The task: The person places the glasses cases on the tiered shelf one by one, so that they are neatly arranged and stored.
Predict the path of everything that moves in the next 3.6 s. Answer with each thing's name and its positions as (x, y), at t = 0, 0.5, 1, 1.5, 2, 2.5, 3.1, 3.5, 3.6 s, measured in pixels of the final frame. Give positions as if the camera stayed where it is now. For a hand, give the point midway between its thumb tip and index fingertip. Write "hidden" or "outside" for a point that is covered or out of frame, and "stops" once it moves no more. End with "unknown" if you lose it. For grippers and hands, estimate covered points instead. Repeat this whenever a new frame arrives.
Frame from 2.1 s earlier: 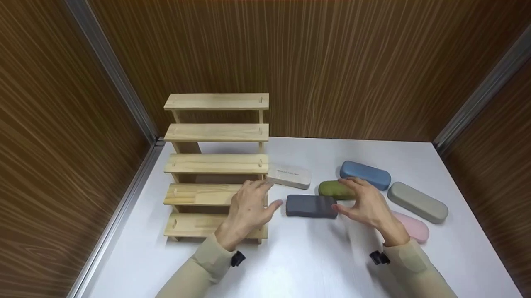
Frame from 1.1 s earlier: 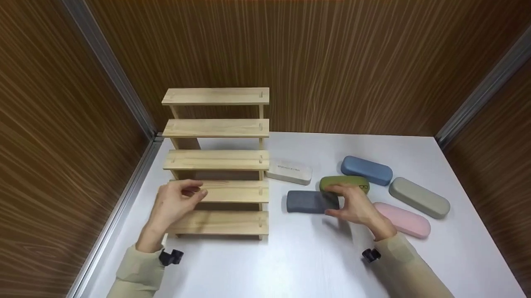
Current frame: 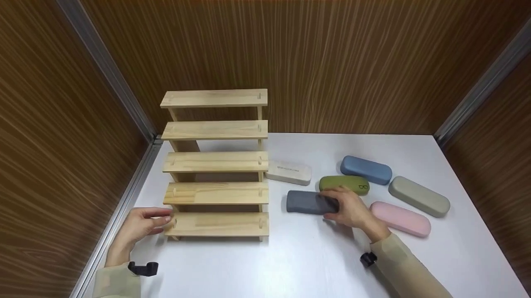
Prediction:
dark gray glasses case: (313, 202) (312, 203) (312, 203) (313, 202) (317, 197) (322, 186) (320, 172) (313, 164) (311, 161)
right hand: (326, 202) (326, 204) (326, 204) (328, 203) (332, 196) (337, 188) (336, 175) (330, 166) (328, 163)

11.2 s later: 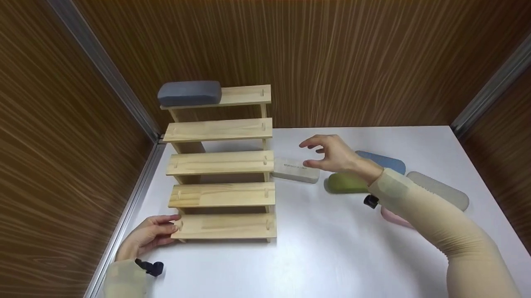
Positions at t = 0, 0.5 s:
right hand: (306, 154) (307, 168)

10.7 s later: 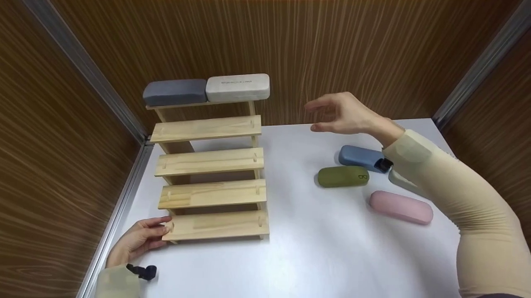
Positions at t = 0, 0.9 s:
right hand: (313, 118) (335, 148)

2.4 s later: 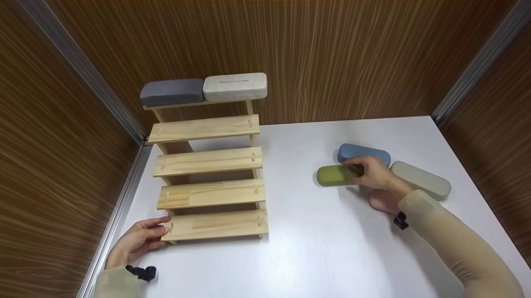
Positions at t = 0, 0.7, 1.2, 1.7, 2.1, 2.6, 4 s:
olive green glasses case: (342, 175) (341, 175) (341, 175) (340, 175) (338, 174) (333, 167) (306, 149)
right hand: (349, 171) (349, 174) (349, 175) (347, 174) (346, 172) (342, 167) (317, 149)

